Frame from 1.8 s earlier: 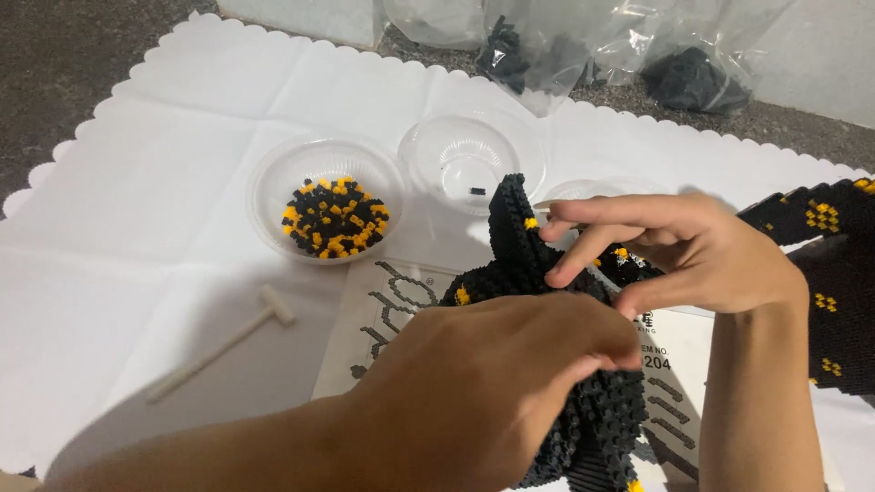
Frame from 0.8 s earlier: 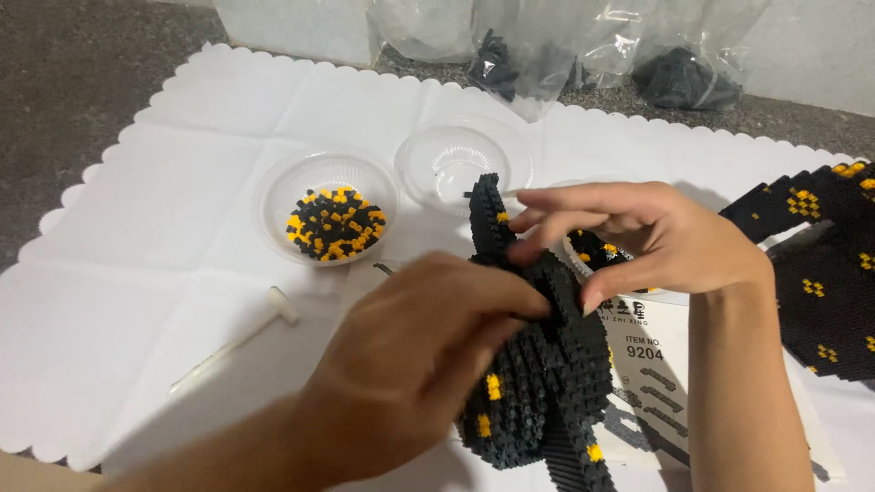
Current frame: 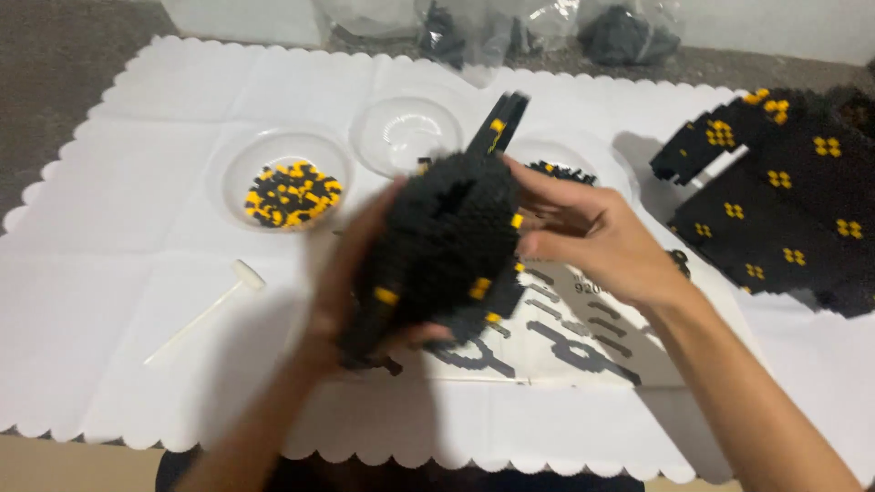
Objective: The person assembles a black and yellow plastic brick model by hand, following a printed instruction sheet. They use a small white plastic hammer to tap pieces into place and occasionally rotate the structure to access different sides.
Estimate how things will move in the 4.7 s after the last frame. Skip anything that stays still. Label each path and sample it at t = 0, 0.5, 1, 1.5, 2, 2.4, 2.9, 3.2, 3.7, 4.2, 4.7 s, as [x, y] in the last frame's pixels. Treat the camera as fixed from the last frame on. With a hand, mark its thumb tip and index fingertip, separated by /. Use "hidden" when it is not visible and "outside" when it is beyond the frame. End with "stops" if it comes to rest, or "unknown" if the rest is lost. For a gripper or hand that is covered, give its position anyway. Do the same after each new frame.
black and yellow brick head model: [440, 246] [437, 260] [434, 264] [431, 266] [427, 265] [437, 279] [441, 287] [442, 272] [435, 264] stops
left hand: [444, 332]/[391, 192] [382, 305]/[422, 176] [379, 312]/[415, 189] [363, 292]/[395, 186] [338, 250]/[361, 193] [342, 277]/[362, 230] [337, 288]/[357, 244] [352, 248]/[373, 206] [356, 238]/[369, 191] [352, 239]/[369, 191] [230, 176]/[330, 165]
right hand: [517, 249]/[502, 156] [558, 286]/[534, 225] [572, 295]/[545, 238] [582, 294]/[539, 254] [611, 202]/[585, 139] [565, 296]/[551, 235] [582, 303]/[556, 266] [570, 242]/[560, 213] [561, 221]/[539, 192] [546, 219]/[514, 189] [604, 151]/[591, 138]

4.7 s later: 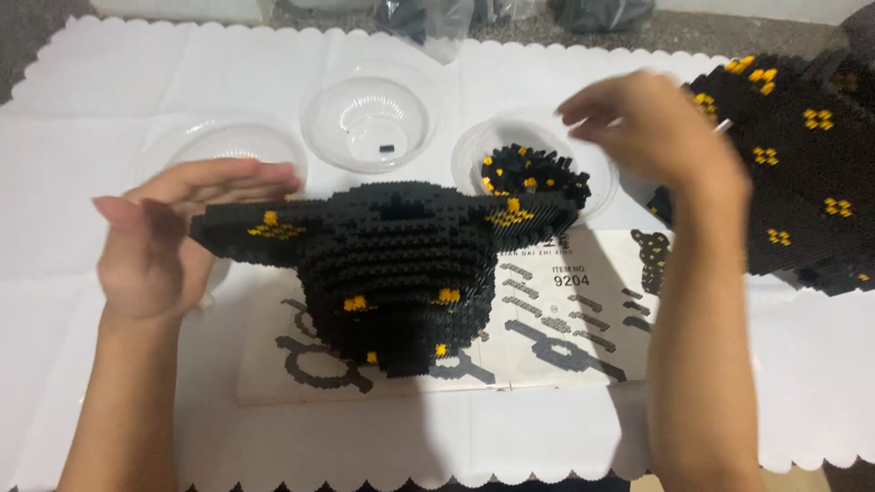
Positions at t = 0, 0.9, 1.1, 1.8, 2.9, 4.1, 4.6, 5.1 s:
small black brick cluster: hidden [590, 146] [586, 143] [435, 147] [366, 165] [362, 177] stops
left hand: [102, 199]/[253, 171] [79, 162]/[197, 166] [76, 162]/[199, 166] [285, 186]/[283, 146] [324, 140]/[359, 148] [324, 157]/[348, 164] [326, 147]/[355, 159] [324, 150]/[348, 154]
right hand: [578, 133]/[564, 119] [592, 141]/[564, 129] [589, 130]/[556, 116] [446, 158]/[431, 82] [402, 188]/[393, 142] [389, 197]/[385, 140] [396, 200]/[384, 158] [397, 202]/[387, 156]

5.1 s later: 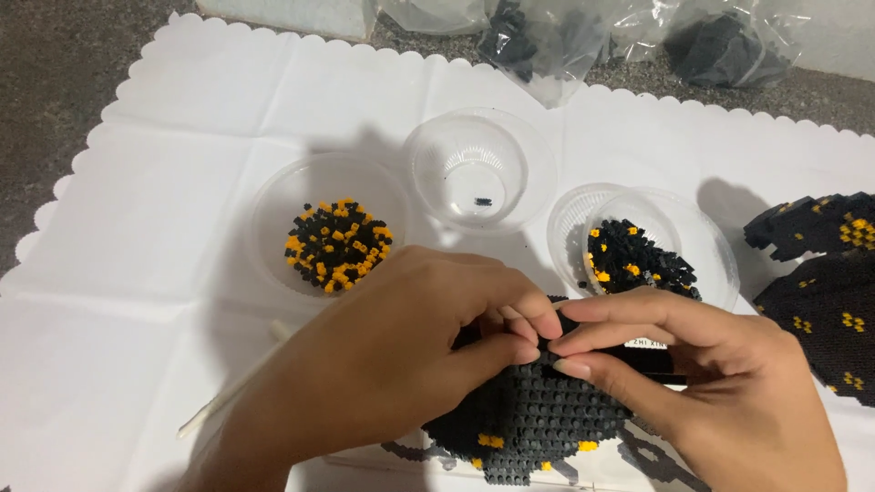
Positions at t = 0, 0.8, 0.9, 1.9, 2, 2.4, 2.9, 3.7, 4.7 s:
black and yellow brick head model: [526, 394] [524, 386] [524, 386] [535, 381] [535, 381] [535, 382] [535, 393] [516, 400] [533, 453]
small white plastic hammer: [226, 391] [226, 391] [226, 391] [226, 391] [226, 391] [226, 391] [226, 391] [253, 370] [488, 371]
left hand: [528, 341]/[550, 347] [522, 340]/[546, 336] [523, 341]/[546, 337] [526, 334]/[544, 340] [527, 340]/[543, 343] [527, 337]/[545, 339] [546, 319]/[581, 311] [236, 398]/[224, 359] [366, 460]/[448, 380]
right hand: [568, 368]/[566, 318] [571, 375]/[570, 317] [572, 376]/[569, 316] [580, 367]/[568, 303] [581, 370]/[570, 306] [579, 369]/[566, 315] [585, 373]/[591, 300] [569, 376]/[554, 317] [554, 434]/[560, 287]

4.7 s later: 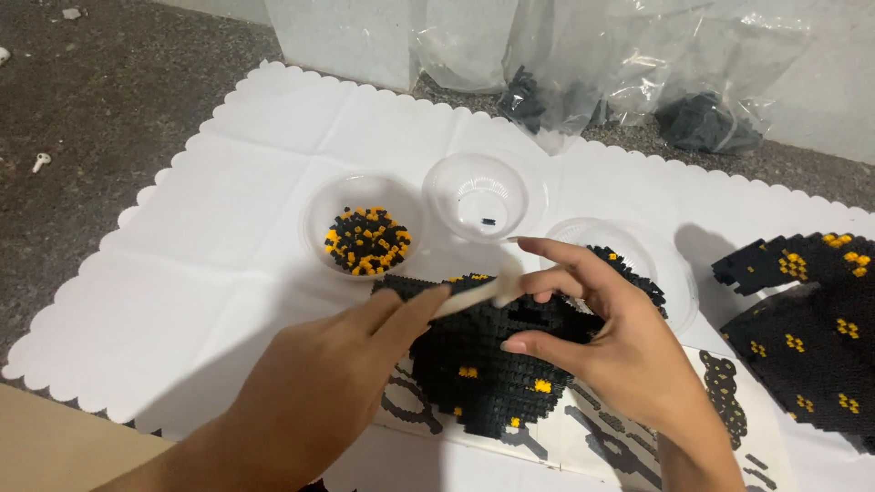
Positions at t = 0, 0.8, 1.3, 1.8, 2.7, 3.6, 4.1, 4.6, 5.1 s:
black and yellow brick head model: [492, 353] [493, 353] [492, 351] [494, 350] [492, 352] [511, 360] [511, 360] [508, 362] [493, 359]
small white plastic hammer: [468, 297] [468, 302] [470, 300] [476, 305] [475, 311] [488, 224] [462, 261] [518, 307] [482, 231]
small black brick cluster: hidden hidden hidden hidden hidden [557, 335] [625, 411] [596, 396] hidden
left hand: [380, 345]/[440, 291] [379, 355]/[441, 295] [373, 340]/[439, 291] [380, 354]/[447, 295] [377, 372]/[447, 304] [531, 326]/[475, 322] [504, 354]/[511, 357] [483, 382]/[489, 333] [473, 313]/[462, 286]
right hand: [510, 346]/[521, 247] [508, 345]/[519, 248] [515, 350]/[523, 247] [521, 343]/[526, 244] [527, 331]/[523, 247] [571, 357]/[610, 268] [652, 437]/[669, 382] [616, 413]/[618, 383] [617, 419]/[605, 387]

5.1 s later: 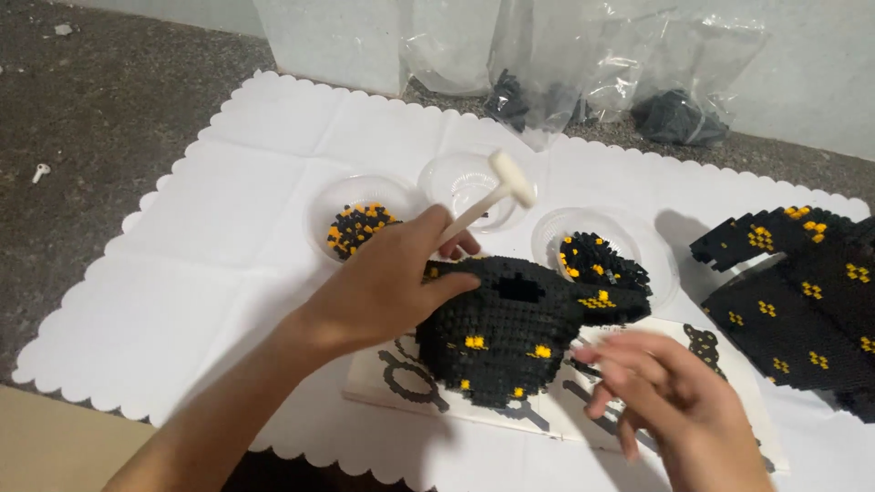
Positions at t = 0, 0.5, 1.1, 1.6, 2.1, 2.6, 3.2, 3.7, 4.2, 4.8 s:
small white plastic hammer: [481, 206] [493, 191] [486, 184] [488, 185] [496, 184] [541, 175] [524, 195] [526, 193] [533, 194] [521, 192]
left hand: [476, 281]/[465, 258] [483, 269]/[460, 241] [491, 262]/[463, 237] [491, 260]/[464, 234] [502, 266]/[469, 241] [500, 247]/[497, 243] [488, 274]/[480, 248] [486, 272]/[487, 234] [488, 267]/[493, 237] [488, 273]/[496, 238]
right hand: [609, 370]/[597, 346] [526, 278]/[514, 259] [523, 277]/[522, 258] [524, 281]/[518, 260] [601, 279]/[578, 259] [620, 306]/[607, 290] [642, 396]/[659, 375] [502, 314]/[529, 252] [486, 318]/[526, 243] [488, 319]/[527, 247]

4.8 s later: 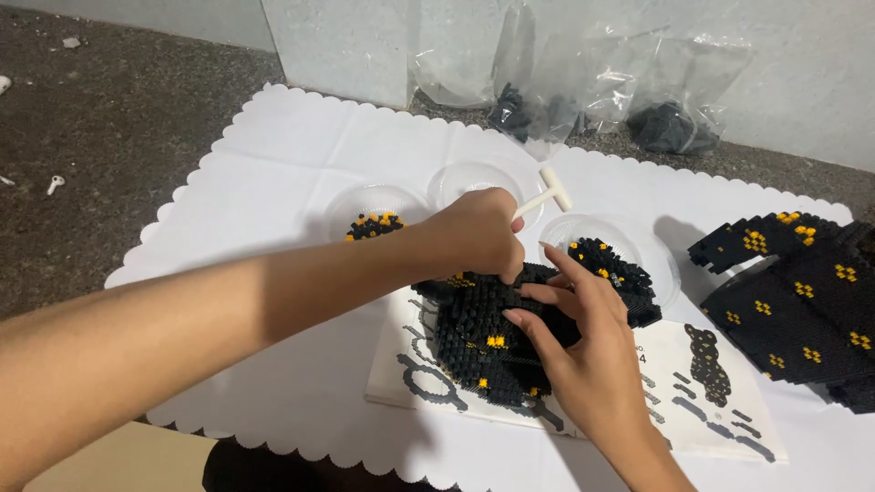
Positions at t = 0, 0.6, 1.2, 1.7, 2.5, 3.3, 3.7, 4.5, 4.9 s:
black and yellow brick head model: [503, 332] [512, 332] [510, 328] [397, 315] [378, 310] stops
small white plastic hammer: [536, 200] [537, 203] [395, 299] [273, 292] [499, 376] [511, 339] [521, 346] [534, 348] [527, 346]
small black brick cluster: [600, 367] [600, 367] [600, 367] [600, 367] [533, 347] [530, 345] [540, 343] stops
left hand: [507, 275]/[512, 242] [493, 257]/[483, 248] [457, 340]/[445, 304] [337, 336]/[314, 330] [487, 402]/[490, 382] [505, 375]/[506, 334] [511, 376]/[513, 337] [518, 381]/[520, 343] [513, 376]/[515, 341]
right hand: [511, 317]/[546, 250] [599, 327]/[628, 272] [539, 370]/[580, 326] [439, 373]/[494, 296] [531, 356]/[528, 322] [528, 354]/[532, 310] [633, 340]/[622, 327] [668, 301]/[670, 292] [675, 299]/[673, 291]

